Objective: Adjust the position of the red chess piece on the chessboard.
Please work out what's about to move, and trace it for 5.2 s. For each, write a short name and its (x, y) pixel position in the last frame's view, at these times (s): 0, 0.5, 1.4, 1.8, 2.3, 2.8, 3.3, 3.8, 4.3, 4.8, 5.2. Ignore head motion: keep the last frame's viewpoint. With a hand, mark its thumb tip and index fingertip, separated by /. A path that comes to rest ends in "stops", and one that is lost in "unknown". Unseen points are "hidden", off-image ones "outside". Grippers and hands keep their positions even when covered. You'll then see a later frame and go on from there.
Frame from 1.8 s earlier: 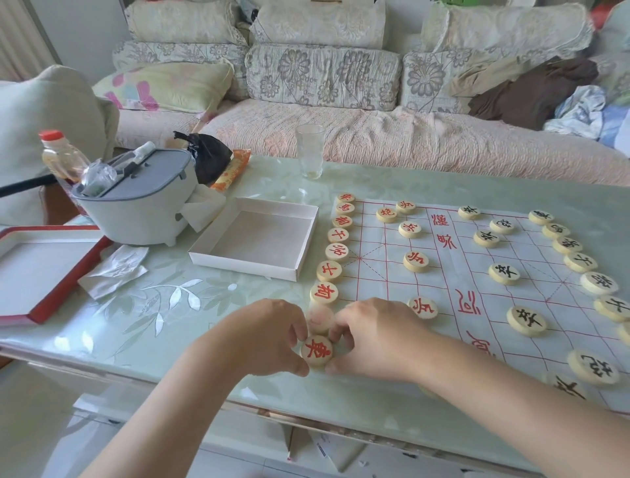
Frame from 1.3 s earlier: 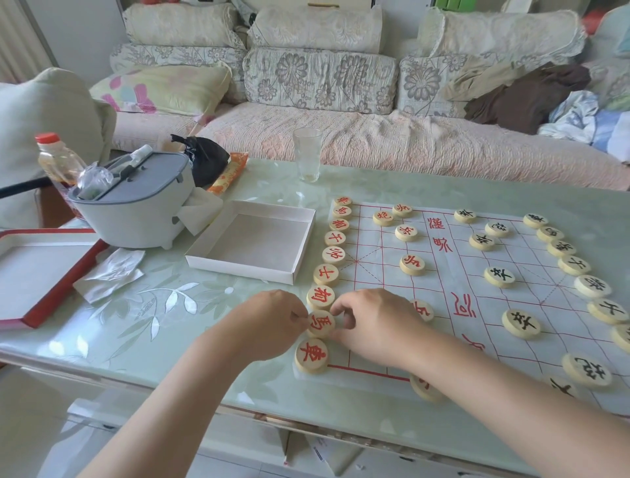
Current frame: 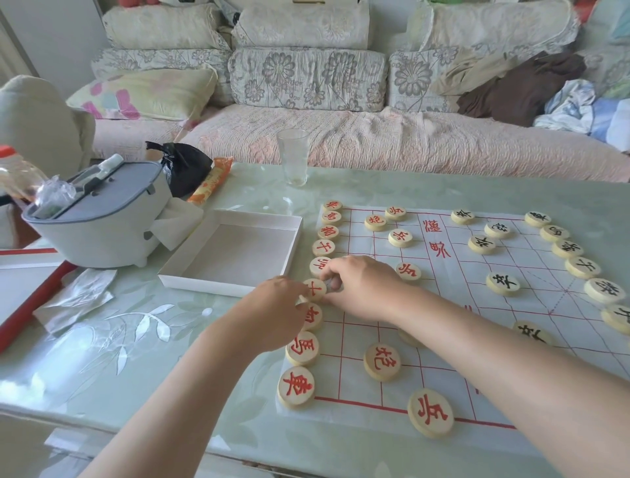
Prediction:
left hand: (303, 296)/(313, 286) (308, 279)/(319, 276) (315, 282)/(314, 271) (313, 281)/(316, 264) (279, 264)/(285, 255) (309, 258)/(320, 258) (304, 244)/(321, 236) stops
right hand: (314, 293)/(322, 280) (325, 292)/(319, 278) (317, 293)/(321, 279) (319, 291)/(324, 276) (318, 270)/(330, 261) (324, 270)/(325, 262) (334, 249)/(334, 239) (326, 247)/(331, 244) (330, 249)/(331, 241) (342, 243)/(337, 244) (336, 250)/(329, 239)

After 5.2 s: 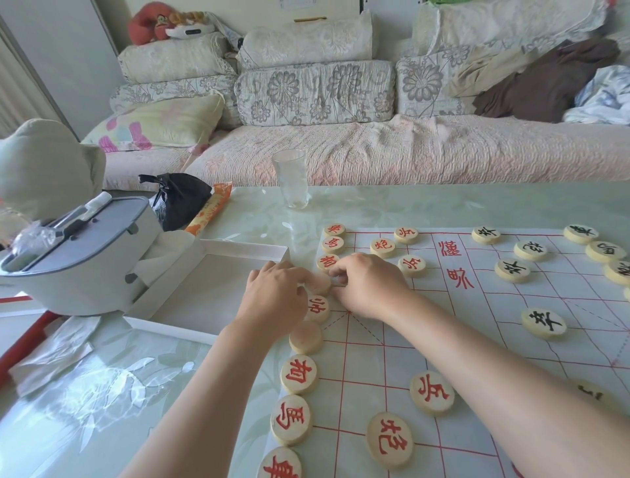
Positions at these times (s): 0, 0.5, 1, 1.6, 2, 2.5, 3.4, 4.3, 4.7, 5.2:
left hand: (296, 282)/(316, 272) (302, 277)/(318, 266) (402, 304)/(405, 284) (418, 330)/(412, 289) (424, 331)/(413, 290) (430, 330)/(417, 285) (418, 273)/(407, 252) (414, 267)/(400, 245) (379, 241)/(378, 220) (392, 248)/(388, 221)
right hand: (335, 285)/(328, 272) (337, 275)/(336, 260) (427, 316)/(430, 282) (419, 327)/(409, 298) (419, 326)/(409, 298) (422, 327)/(414, 301) (413, 275)/(415, 256) (411, 275)/(413, 248) (418, 235)/(412, 213) (402, 235)/(403, 226)

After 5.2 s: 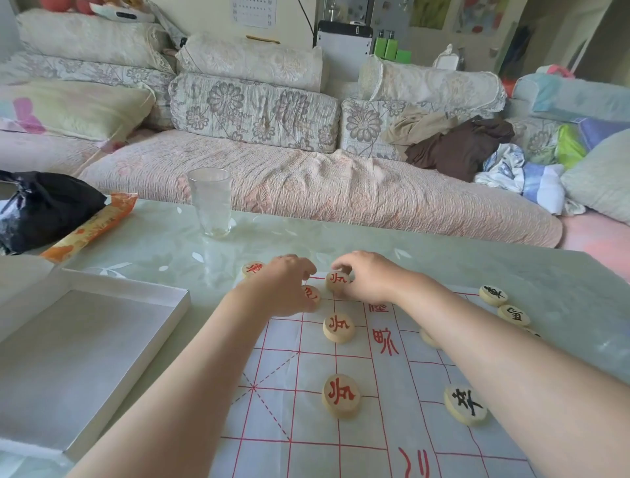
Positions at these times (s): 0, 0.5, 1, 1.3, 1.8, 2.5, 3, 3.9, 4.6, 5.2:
left hand: (316, 300)/(315, 266) (311, 308)/(306, 276) (294, 303)/(294, 273) (299, 302)/(299, 276) (314, 292)/(308, 274) (266, 264)/(266, 244) (234, 264)/(243, 254) (226, 276)/(250, 262) (246, 293)/(250, 283) (239, 287)/(242, 274)
right hand: (329, 285)/(332, 272) (327, 283)/(321, 257) (295, 299)/(295, 265) (294, 296)/(292, 269) (326, 285)/(334, 258) (304, 270)/(304, 244) (271, 268)/(245, 254) (255, 275)/(257, 261) (252, 292)/(244, 282) (249, 290)/(248, 281)

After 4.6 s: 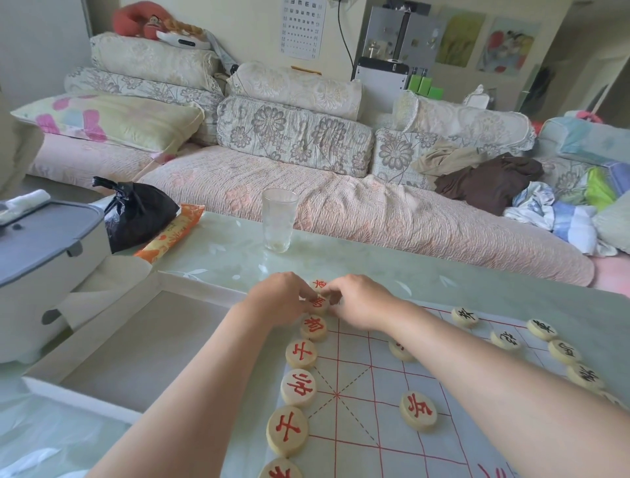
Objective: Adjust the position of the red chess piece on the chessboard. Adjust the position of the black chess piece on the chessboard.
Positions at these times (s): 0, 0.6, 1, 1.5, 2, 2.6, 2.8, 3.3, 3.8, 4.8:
left hand: (320, 307)/(320, 298) (310, 301)/(311, 289) (312, 301)/(313, 289) (303, 311)/(305, 303) (307, 327)/(309, 311) (304, 329)/(306, 312) (313, 316)/(312, 298) (510, 419)/(507, 400) outside outside
right hand: (324, 306)/(315, 296) (322, 304)/(319, 296) (321, 303)/(321, 296) (329, 327)/(307, 303) (316, 331)/(313, 308) (313, 331)/(322, 314) (337, 326)/(339, 309) (545, 430)/(525, 404) outside outside

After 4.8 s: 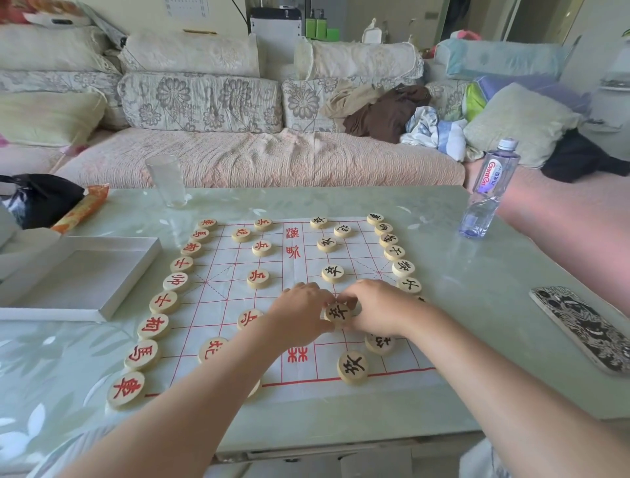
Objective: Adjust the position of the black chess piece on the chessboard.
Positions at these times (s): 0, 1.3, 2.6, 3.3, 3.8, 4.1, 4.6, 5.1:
left hand: (336, 321)/(336, 299) (351, 385)/(344, 354) (372, 343)/(376, 320) (351, 289)/(350, 274) (328, 275)/(324, 253) (325, 280)/(321, 261) (330, 279)/(327, 263) (319, 255)/(313, 234)
right hand: (338, 322)/(339, 314) (351, 375)/(345, 357) (376, 345)/(371, 322) (375, 303)/(366, 286) (335, 274)/(340, 256) (329, 280)/(332, 264) (326, 282)/(331, 276) (338, 252)/(337, 239)

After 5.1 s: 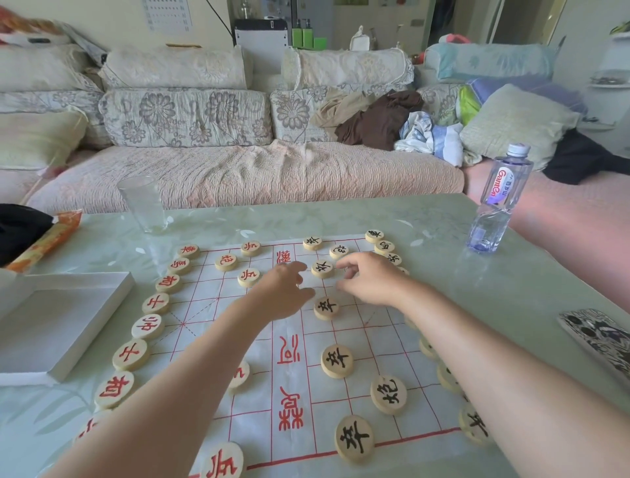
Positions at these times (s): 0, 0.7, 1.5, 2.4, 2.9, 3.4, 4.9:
left hand: (313, 286)/(306, 261) (326, 278)/(312, 261) (323, 275)/(315, 260) (335, 249)/(337, 245) (334, 253)/(335, 245) (332, 254)/(338, 244) (327, 234)/(331, 217)
right hand: (336, 282)/(333, 266) (326, 272)/(318, 253) (320, 276)/(319, 267) (336, 257)/(336, 240) (334, 255)/(336, 239) (335, 254)/(330, 242) (357, 220)/(352, 214)

